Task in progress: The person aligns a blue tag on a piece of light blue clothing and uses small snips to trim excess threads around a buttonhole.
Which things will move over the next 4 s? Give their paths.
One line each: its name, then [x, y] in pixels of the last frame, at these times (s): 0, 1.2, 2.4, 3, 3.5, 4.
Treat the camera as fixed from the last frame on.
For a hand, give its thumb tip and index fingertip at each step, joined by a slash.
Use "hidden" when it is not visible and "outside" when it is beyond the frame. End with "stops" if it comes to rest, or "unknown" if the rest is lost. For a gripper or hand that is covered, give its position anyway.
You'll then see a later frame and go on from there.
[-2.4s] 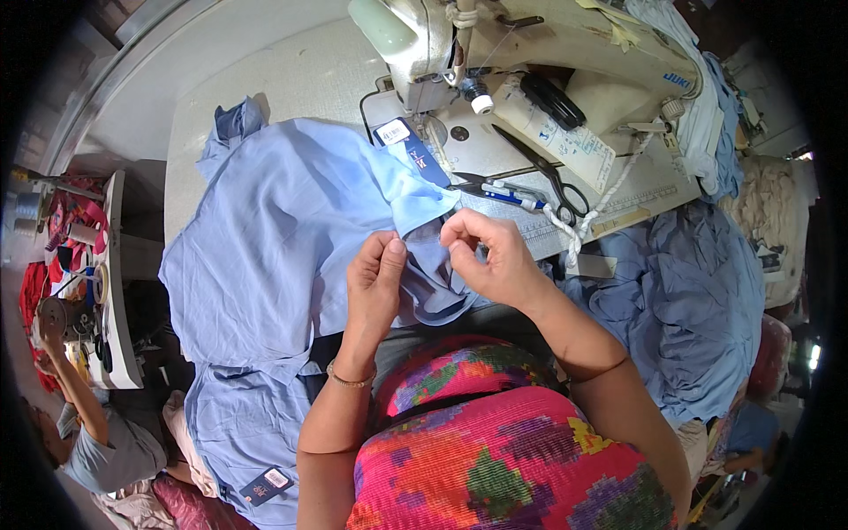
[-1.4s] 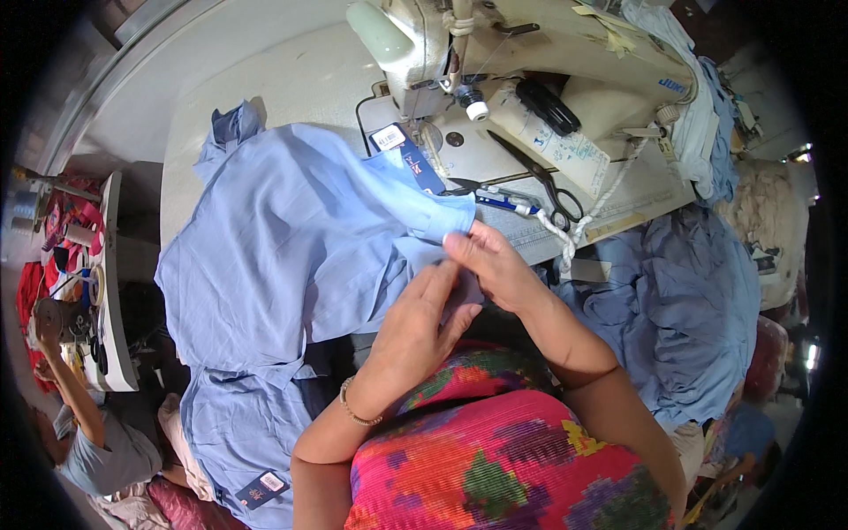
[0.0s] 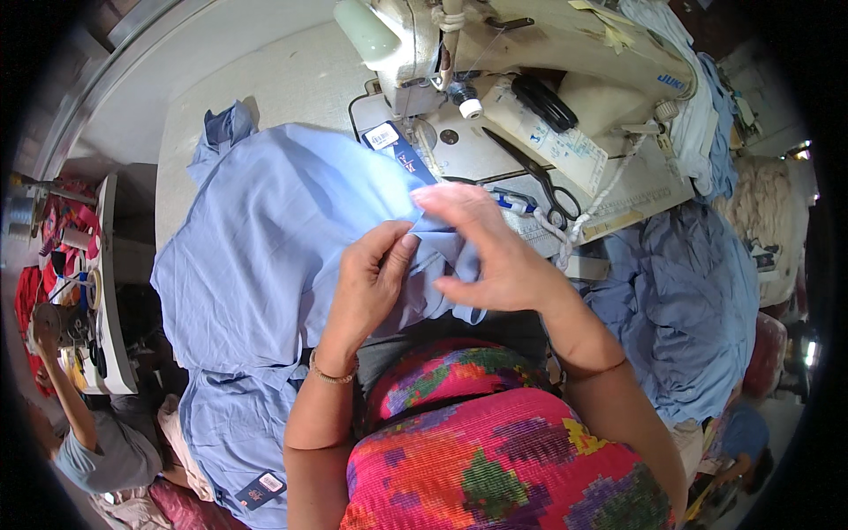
small blue-handled thread snips: [501, 197] [501, 197] [501, 197] [501, 197] [493, 186] [457, 261]
left hand: [413, 239]/[413, 236] [413, 256]/[408, 242] [404, 273]/[407, 248] [403, 249]/[414, 241] stops
right hand: [438, 257]/[423, 194] [424, 241]/[400, 208] [434, 255]/[427, 252] [442, 227]/[426, 191] [499, 195]/[490, 174] [445, 276]/[448, 248]

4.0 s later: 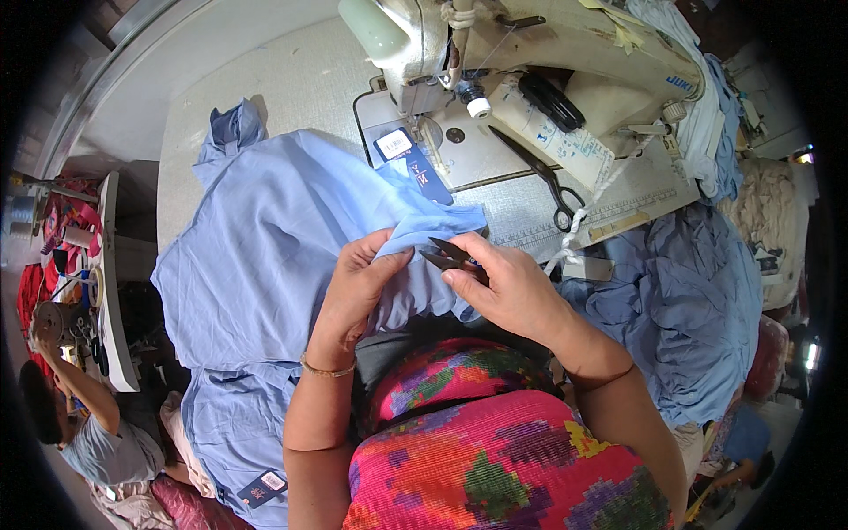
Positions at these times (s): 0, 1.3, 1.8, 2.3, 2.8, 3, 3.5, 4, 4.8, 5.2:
small blue-handled thread snips: [464, 264] [456, 256] [452, 251] [467, 238] [467, 215] [478, 251] [470, 264] stops
right hand: [451, 277]/[453, 249] [450, 266]/[457, 243] [446, 263]/[446, 242] [449, 242]/[438, 194] [449, 232]/[443, 182] [459, 269]/[454, 220] [458, 273]/[456, 237] [459, 272]/[459, 237] [454, 270]/[454, 235] [455, 269]/[454, 231]

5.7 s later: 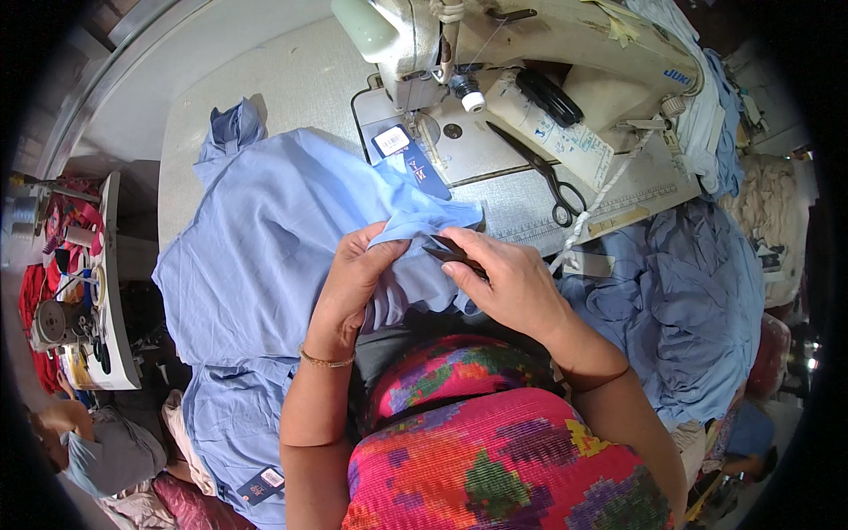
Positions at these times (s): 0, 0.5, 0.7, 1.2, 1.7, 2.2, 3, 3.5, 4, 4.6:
small blue-handled thread snips: [461, 257] [458, 253] [459, 253] [501, 173] stops
left hand: [407, 240]/[417, 233] [405, 236]/[415, 230] [405, 235]/[417, 228] [395, 222]/[415, 234] [401, 225]/[421, 238] [397, 215]/[422, 227] [394, 215]/[418, 235] [403, 223]/[416, 244] [414, 239]/[413, 249] [468, 312]/[458, 285]
right hand: [453, 267]/[451, 232] [447, 263]/[450, 229] [444, 262]/[447, 226] [490, 183]/[481, 153] [475, 225]/[444, 182] [444, 244]/[429, 215] [446, 246]/[446, 240] [440, 264]/[435, 256] [421, 259]/[399, 209] [449, 257]/[436, 243]

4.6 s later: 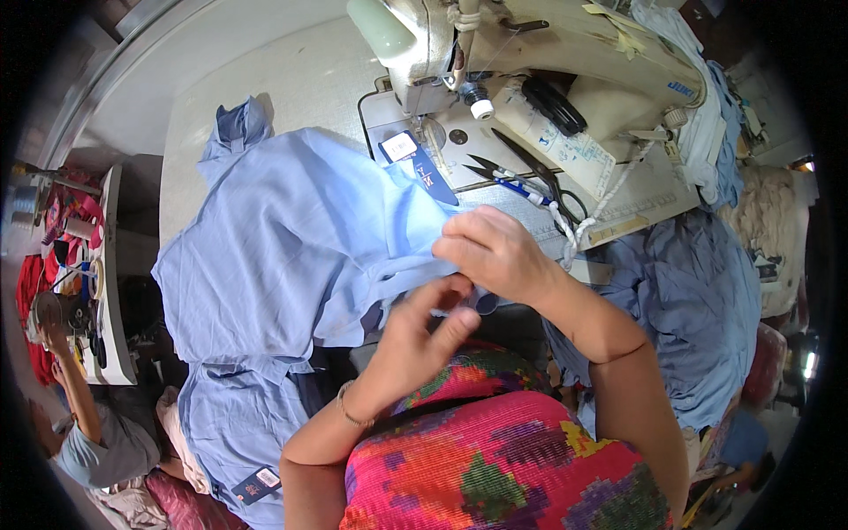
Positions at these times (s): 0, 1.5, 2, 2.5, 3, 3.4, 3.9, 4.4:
small blue-handled thread snips: [510, 180] [510, 180] [507, 181] [473, 246] [471, 248] [469, 250] [470, 254] [509, 176]
left hand: [470, 316]/[461, 289] [433, 280]/[434, 271] [426, 278]/[428, 277] [426, 277]/[431, 276] [426, 279]/[429, 282] [428, 286]/[434, 281] [426, 290]/[432, 285] [421, 271]/[432, 261]
right hand: [453, 261]/[441, 247] [449, 260]/[455, 254] [513, 191]/[499, 169] [456, 265]/[452, 238] [454, 270]/[449, 242] [455, 276]/[450, 252] [452, 275]/[452, 258] [443, 274]/[433, 244]

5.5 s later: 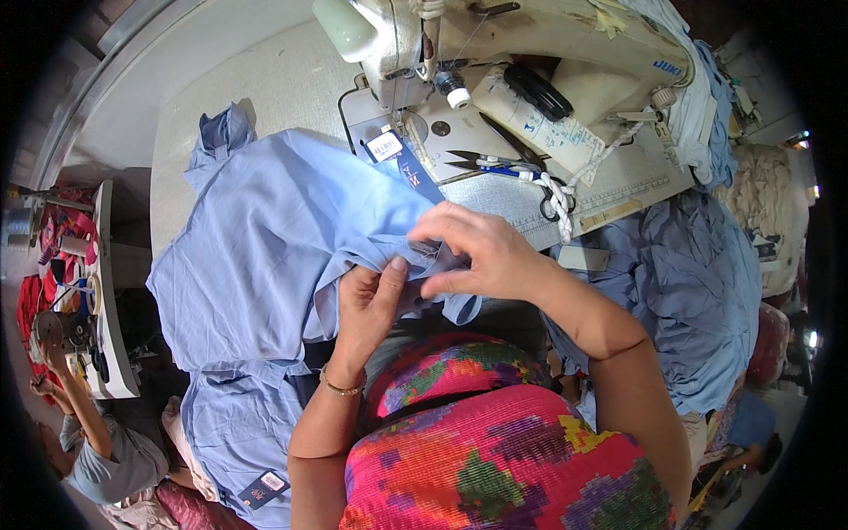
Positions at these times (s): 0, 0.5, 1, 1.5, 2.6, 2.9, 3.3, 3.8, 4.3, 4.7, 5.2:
left hand: [401, 263]/[412, 254] [402, 263]/[411, 257] [366, 257]/[378, 251] [382, 255]/[393, 253] [408, 248]/[417, 246] stops
right hand: [427, 266]/[429, 246] [444, 262]/[445, 255] [467, 222]/[466, 189] [420, 237]/[415, 224] [417, 224]/[412, 212] [422, 243]/[401, 200] [432, 249]/[400, 209] [433, 251]/[401, 212] [438, 250]/[433, 239] [440, 238]/[439, 231] [434, 266]/[431, 262]

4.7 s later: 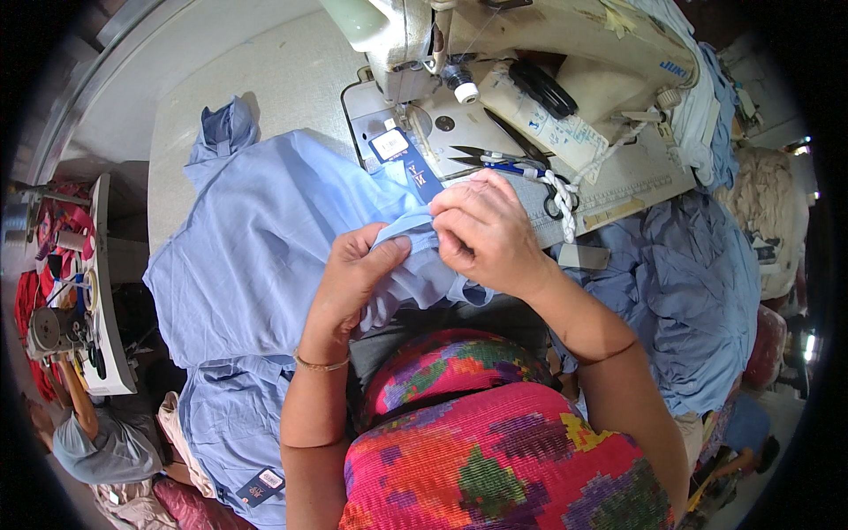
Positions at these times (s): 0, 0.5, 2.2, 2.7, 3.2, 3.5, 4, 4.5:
left hand: [406, 243]/[415, 244] [404, 244]/[415, 244] [402, 219]/[413, 216] [406, 219]/[415, 210] [403, 223]/[411, 211] [408, 228]/[415, 218] [410, 220]/[424, 211] [421, 218]/[430, 213]
right hand: [443, 233]/[442, 226] [437, 261]/[434, 258] [440, 229]/[437, 212] [435, 228]/[434, 223] [446, 219]/[433, 205] [441, 210]/[427, 200] [447, 220]/[441, 204] [445, 238]/[453, 230]

